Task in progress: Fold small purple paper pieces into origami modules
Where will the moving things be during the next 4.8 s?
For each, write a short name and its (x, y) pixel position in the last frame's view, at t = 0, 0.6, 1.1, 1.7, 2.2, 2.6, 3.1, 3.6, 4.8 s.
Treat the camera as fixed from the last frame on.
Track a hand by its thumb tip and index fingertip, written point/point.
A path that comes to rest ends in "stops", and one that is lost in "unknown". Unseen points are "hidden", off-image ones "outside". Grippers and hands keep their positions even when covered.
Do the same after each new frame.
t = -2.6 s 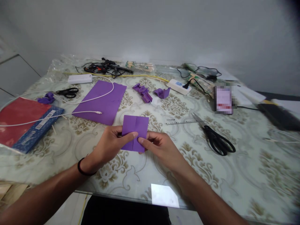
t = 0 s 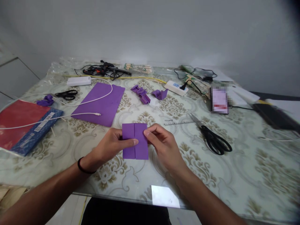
small folded purple paper: (135, 141) (136, 141) (134, 137) (131, 131) (131, 131) (137, 144) (138, 145) (137, 146) (131, 134)
left hand: (139, 142)/(139, 142) (140, 141)/(141, 141) (136, 135)/(136, 141) (137, 134)/(137, 137) (134, 132)/(132, 137) (140, 143)/(137, 149) (141, 143)/(138, 149) (140, 142)/(136, 148) (133, 131)/(130, 139)
right hand: (144, 131)/(146, 138) (138, 135)/(141, 139) (136, 137)/(138, 143) (133, 142)/(137, 145) (132, 143)/(135, 143) (139, 135)/(137, 136) (138, 136)/(138, 138) (139, 134)/(142, 141) (131, 142)/(135, 146)

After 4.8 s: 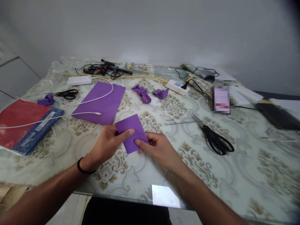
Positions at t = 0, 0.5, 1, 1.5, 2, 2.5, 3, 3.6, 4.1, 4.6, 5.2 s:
small folded purple paper: (132, 133) (128, 128) (128, 129) (128, 129) (127, 126) (130, 130) (133, 134) (134, 137) (135, 142) (138, 144) (139, 148)
left hand: (133, 130)/(131, 139) (128, 125)/(125, 133) (129, 127)/(124, 135) (129, 127)/(125, 135) (127, 124)/(123, 131) (131, 128)/(128, 135) (133, 131)/(127, 142) (135, 134)/(134, 140) (138, 138)/(138, 144) (140, 142)/(137, 149) (141, 147)/(133, 153)
right hand: (132, 142)/(136, 146) (139, 133)/(138, 144) (138, 135)/(139, 139) (138, 136)/(138, 140) (142, 133)/(143, 141) (142, 133)/(145, 139) (144, 131)/(147, 138) stops

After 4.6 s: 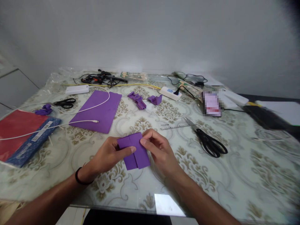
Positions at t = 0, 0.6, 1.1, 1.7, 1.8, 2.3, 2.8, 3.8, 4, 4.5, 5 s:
small folded purple paper: (134, 151) (135, 155) (133, 145) (129, 137) (129, 137) (131, 153) (131, 158) (136, 157) (133, 155) (136, 149) (133, 151)
left hand: (136, 148)/(133, 155) (137, 153)/(130, 160) (134, 143)/(132, 148) (132, 140)/(130, 147) (133, 141)/(129, 148) (133, 146)/(133, 148) (132, 146)/(133, 150) (130, 143)/(127, 150) (128, 140)/(125, 147) (121, 134)/(120, 142) (128, 139)/(128, 144)
right hand: (140, 138)/(144, 145) (139, 139)/(143, 145) (139, 136)/(138, 138) (139, 135)/(140, 139) (139, 136)/(141, 140) (137, 149)/(142, 152) (138, 150)/(142, 153) (137, 144)/(142, 147) (140, 144)/(144, 146) (146, 136)/(149, 141) (142, 137)/(146, 142)

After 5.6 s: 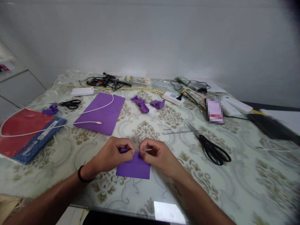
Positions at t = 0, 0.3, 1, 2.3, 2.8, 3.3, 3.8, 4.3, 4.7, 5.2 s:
small folded purple paper: (134, 165) (133, 159) (142, 158) (141, 157) (142, 161) (141, 158) (138, 156) (138, 155) (140, 160) (141, 158)
left hand: (131, 154)/(132, 158) (130, 147)/(130, 152) (131, 148)/(128, 150) (135, 143)/(139, 138) (132, 144)/(140, 141) (136, 148)/(140, 139) (132, 142)/(137, 141) (133, 143)/(135, 143) (133, 145)/(138, 140) (133, 145)/(138, 138)
right hand: (140, 155)/(142, 155) (140, 148)/(142, 150) (144, 146)/(146, 150) (143, 142)/(137, 144) (144, 146)/(138, 141) (144, 144)/(139, 139) (145, 145)/(141, 143) (146, 142)/(150, 151) (144, 143)/(141, 144) (147, 141)/(141, 141)

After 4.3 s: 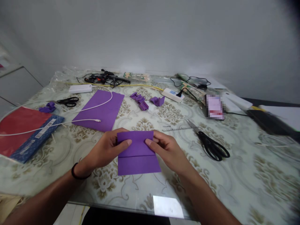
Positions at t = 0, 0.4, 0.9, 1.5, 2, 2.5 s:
small folded purple paper: (137, 153) (139, 157) (140, 155) (139, 140) (140, 134) (143, 139)
left hand: (132, 140)/(134, 140) (132, 143)/(137, 137) (133, 142)/(137, 135) (128, 135)/(126, 134) (133, 154)/(140, 140) (132, 147)/(131, 149)
right hand: (145, 139)/(149, 148) (143, 140)/(140, 142) (146, 138)/(140, 139) (146, 133)/(144, 135) (142, 132)/(142, 141) (147, 146)/(150, 128)

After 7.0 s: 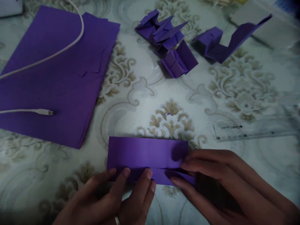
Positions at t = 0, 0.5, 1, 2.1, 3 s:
left hand: (135, 206)/(145, 188) (126, 202)/(143, 189) unknown

